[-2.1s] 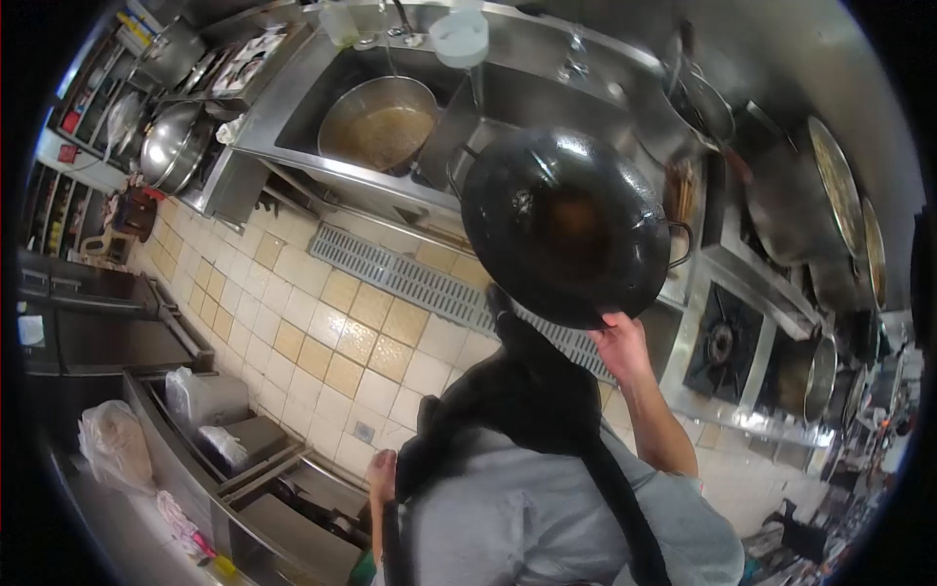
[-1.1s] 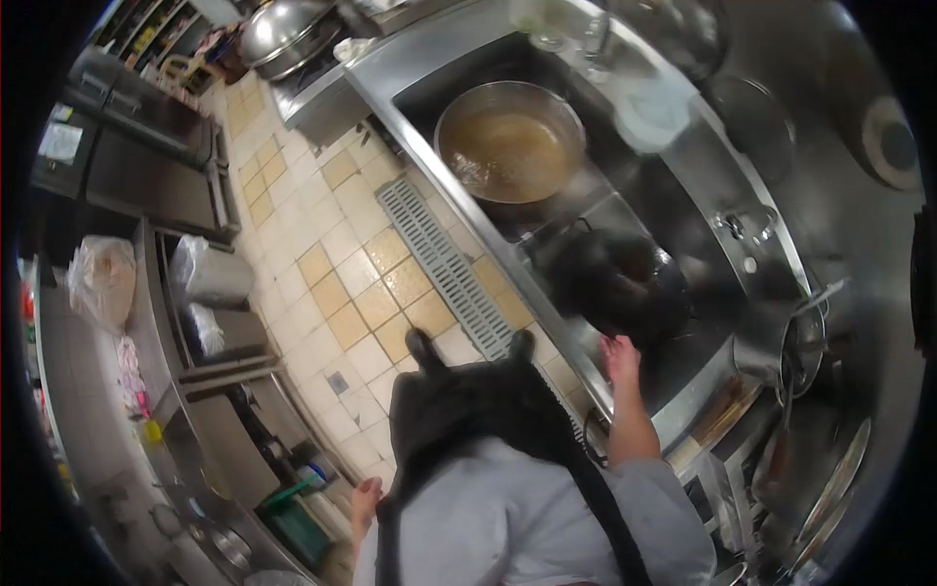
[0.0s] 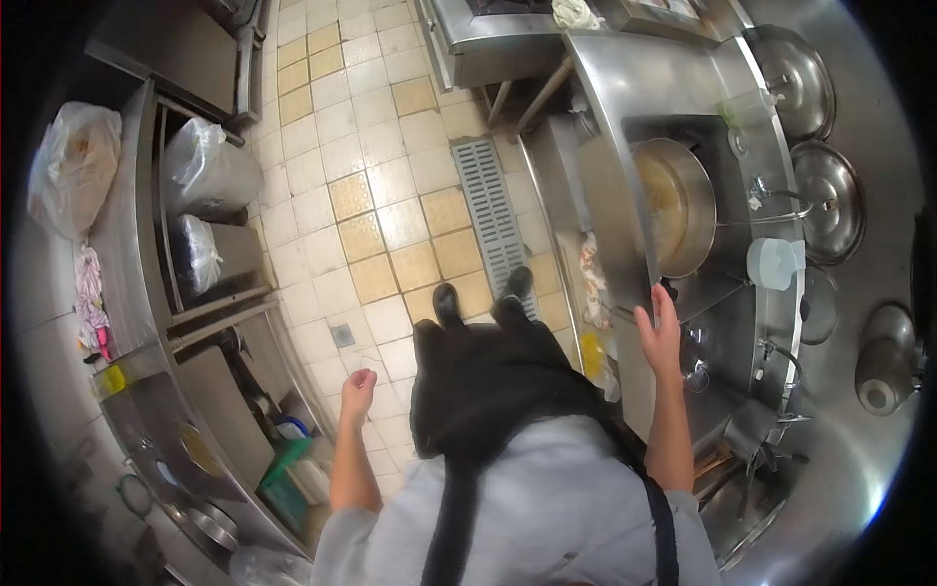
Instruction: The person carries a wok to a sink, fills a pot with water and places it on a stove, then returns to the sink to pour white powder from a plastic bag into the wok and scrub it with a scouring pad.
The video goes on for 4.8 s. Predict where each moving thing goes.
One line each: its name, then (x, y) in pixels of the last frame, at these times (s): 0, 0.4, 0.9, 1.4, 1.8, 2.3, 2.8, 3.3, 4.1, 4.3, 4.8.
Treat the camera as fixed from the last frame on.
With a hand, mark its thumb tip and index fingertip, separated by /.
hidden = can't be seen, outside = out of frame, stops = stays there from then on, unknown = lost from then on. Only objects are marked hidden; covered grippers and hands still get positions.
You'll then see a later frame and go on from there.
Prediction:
clear plastic powder bag: hidden hidden (579, 108) (579, 108) (570, 114) (584, 126) (546, 98) (579, 158) (757, 408) (753, 412) (746, 400)
left hand: (372, 374)/(369, 372) (393, 347)/(389, 347) (498, 126)/(492, 129) (580, 136)/(586, 132) (567, 141)/(572, 137) (582, 107)/(576, 101) (539, 102)/(544, 110) (545, 165)/(546, 175) (767, 384)/(760, 384) (755, 379)/(754, 381) (729, 368)/(729, 368)
right hand: (640, 310)/(656, 286) (629, 228)/(656, 200) (627, 223)/(647, 212) (632, 234)/(648, 219) (630, 227)/(644, 218) (632, 228)/(645, 220) (630, 225)/(644, 214) (637, 205)/(653, 199) (717, 434)/(717, 418) (717, 432)/(716, 423) (731, 423)/(729, 423)

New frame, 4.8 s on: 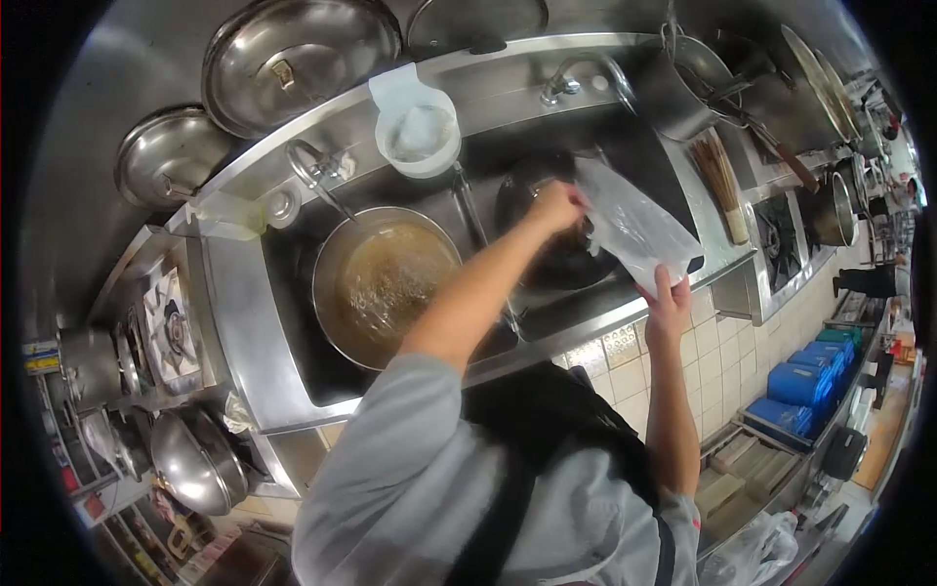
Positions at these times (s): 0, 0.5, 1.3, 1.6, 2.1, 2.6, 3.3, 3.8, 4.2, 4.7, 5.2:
clear plastic powder bag: (634, 224) (623, 200) (614, 196) (619, 196) (644, 200) (599, 148) (421, 76) (399, 80) (390, 79) (376, 76) (401, 95)
left hand: (584, 210)/(584, 206) (594, 195)/(592, 189) (588, 194)/(589, 189) (591, 193)/(591, 188) (628, 177)/(627, 173) (578, 121)/(576, 117) (396, 108)/(388, 106) (389, 116)/(383, 115) (393, 118)/(386, 116) (393, 118)/(387, 117) (390, 98)/(390, 97)
right hand: (663, 267)/(663, 257) (644, 234)/(644, 228) (633, 231)/(635, 224) (639, 232)/(639, 226) (644, 252)/(635, 245) (615, 209)/(597, 203) (466, 78)/(468, 74) (431, 77)/(429, 60) (427, 67)/(411, 52) (395, 53)/(389, 45) (479, 107)/(470, 94)

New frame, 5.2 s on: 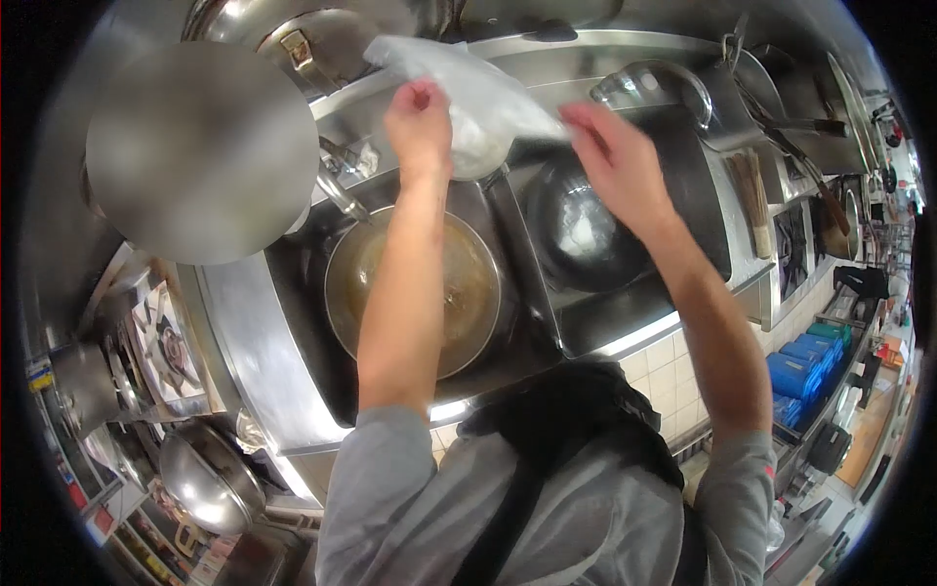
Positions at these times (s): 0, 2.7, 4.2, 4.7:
clear plastic powder bag: (471, 91) (437, 561) outside outside
left hand: (440, 87)/(439, 85) (648, 482)/(651, 477) (577, 529)/(577, 524) (495, 539)/(494, 533)
right hand: (583, 128)/(571, 109) (443, 560)/(444, 555) outside outside

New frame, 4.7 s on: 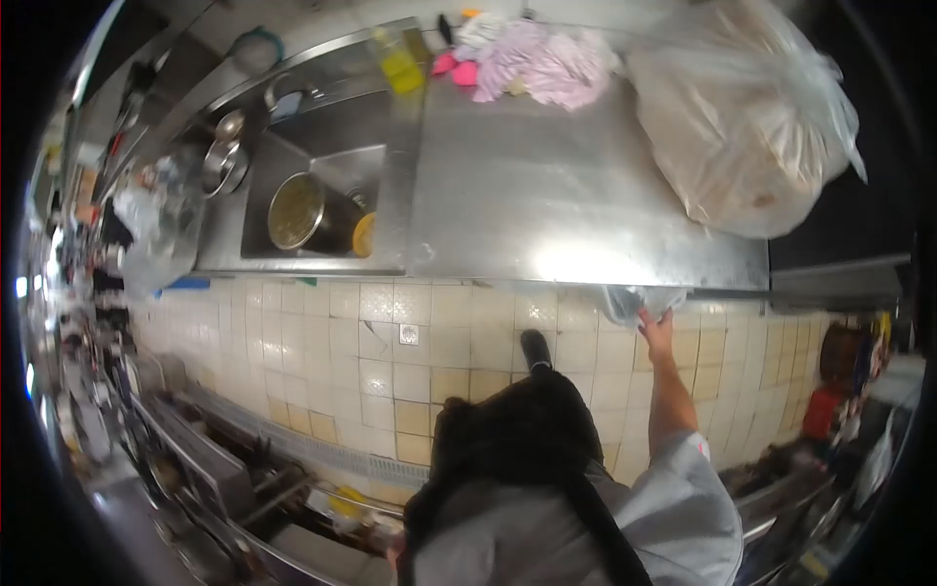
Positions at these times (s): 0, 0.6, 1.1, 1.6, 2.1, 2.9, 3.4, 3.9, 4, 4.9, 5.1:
left hand: (405, 526)/(406, 526) (400, 535)/(397, 532) (439, 563)/(436, 559) (480, 537)/(483, 536) (430, 566)/(433, 564) outside outside outside outside outside outside
right hand: (642, 309)/(657, 302) (622, 321)/(639, 316) (567, 351)/(567, 341) (440, 355)/(441, 340) (366, 434)/(364, 422) (267, 488)/(269, 482) (272, 516)/(271, 511) (279, 507)/(279, 497) (281, 519)/(280, 508) (281, 520)/(282, 513) (275, 542)/(275, 537)

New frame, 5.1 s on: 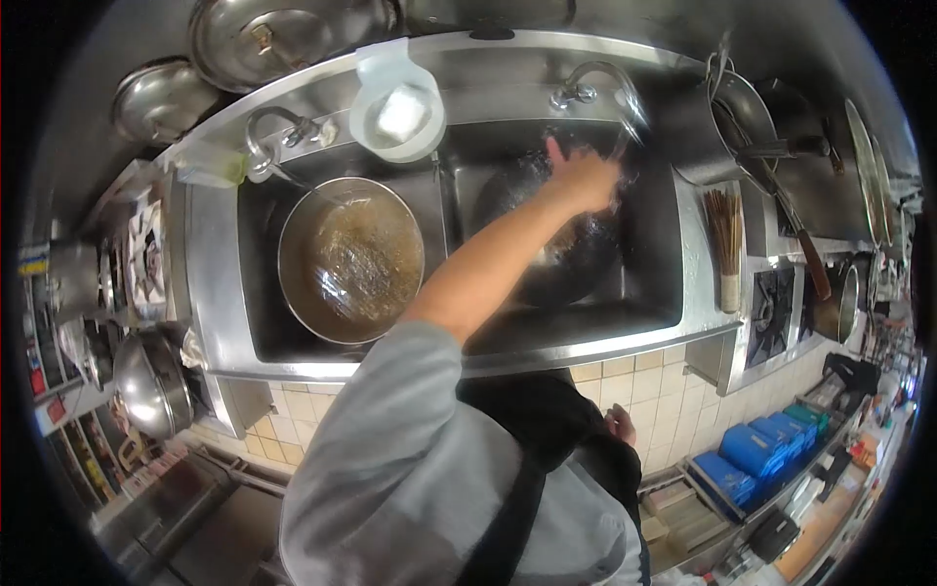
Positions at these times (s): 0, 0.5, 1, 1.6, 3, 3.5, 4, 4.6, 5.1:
black wok: (553, 240) (553, 240) (553, 240) (553, 240) (553, 240) (553, 240) (553, 240) (541, 222) (538, 227)
gray mesh scouring pad: hidden hidden (421, 102) (407, 121) (436, 74) (613, 156) (591, 214) (550, 247) (567, 210)
left hand: (603, 185)/(606, 164) (407, 86)/(399, 79) (428, 113)/(409, 93) (413, 112)/(412, 107) (442, 27)/(452, 26) (611, 129)/(610, 119) (589, 202)/(587, 190) (488, 273)/(490, 279) (483, 274)/(489, 280)
right hand: (609, 416)/(613, 406) (638, 397)/(640, 387) (613, 407)/(615, 399) (601, 401)/(606, 393) (609, 394)/(615, 381) (611, 304)/(628, 278) (587, 217)/(581, 206) (552, 250)/(549, 242) (551, 229)/(553, 227)

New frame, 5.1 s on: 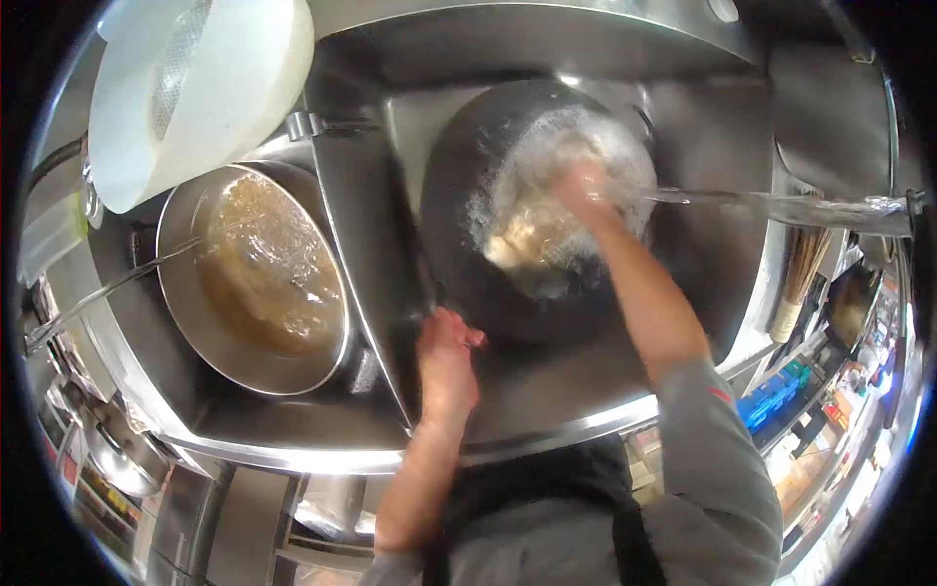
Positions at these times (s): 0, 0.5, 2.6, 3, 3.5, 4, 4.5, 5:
black wok: (537, 209) (531, 221) (528, 223) (531, 230) (524, 230) (526, 229) stops
gray mesh scouring pad: (577, 158) (524, 180) (494, 166) (531, 309) (543, 166) (600, 216) (466, 289) (584, 275)
left hand: (444, 311)/(455, 319) (433, 312)/(444, 317) (427, 312)/(437, 321) (427, 311)/(439, 318) (422, 310)/(437, 318) (426, 318)/(439, 319) (422, 310)/(437, 317) (421, 310)/(437, 314)
right hand: (550, 188)/(552, 183) (522, 211)/(525, 199) (507, 177)/(500, 166) (548, 313)/(531, 304) (530, 192)/(533, 174) (589, 223)/(596, 213) (487, 300)/(473, 289) (587, 284)/(580, 270)

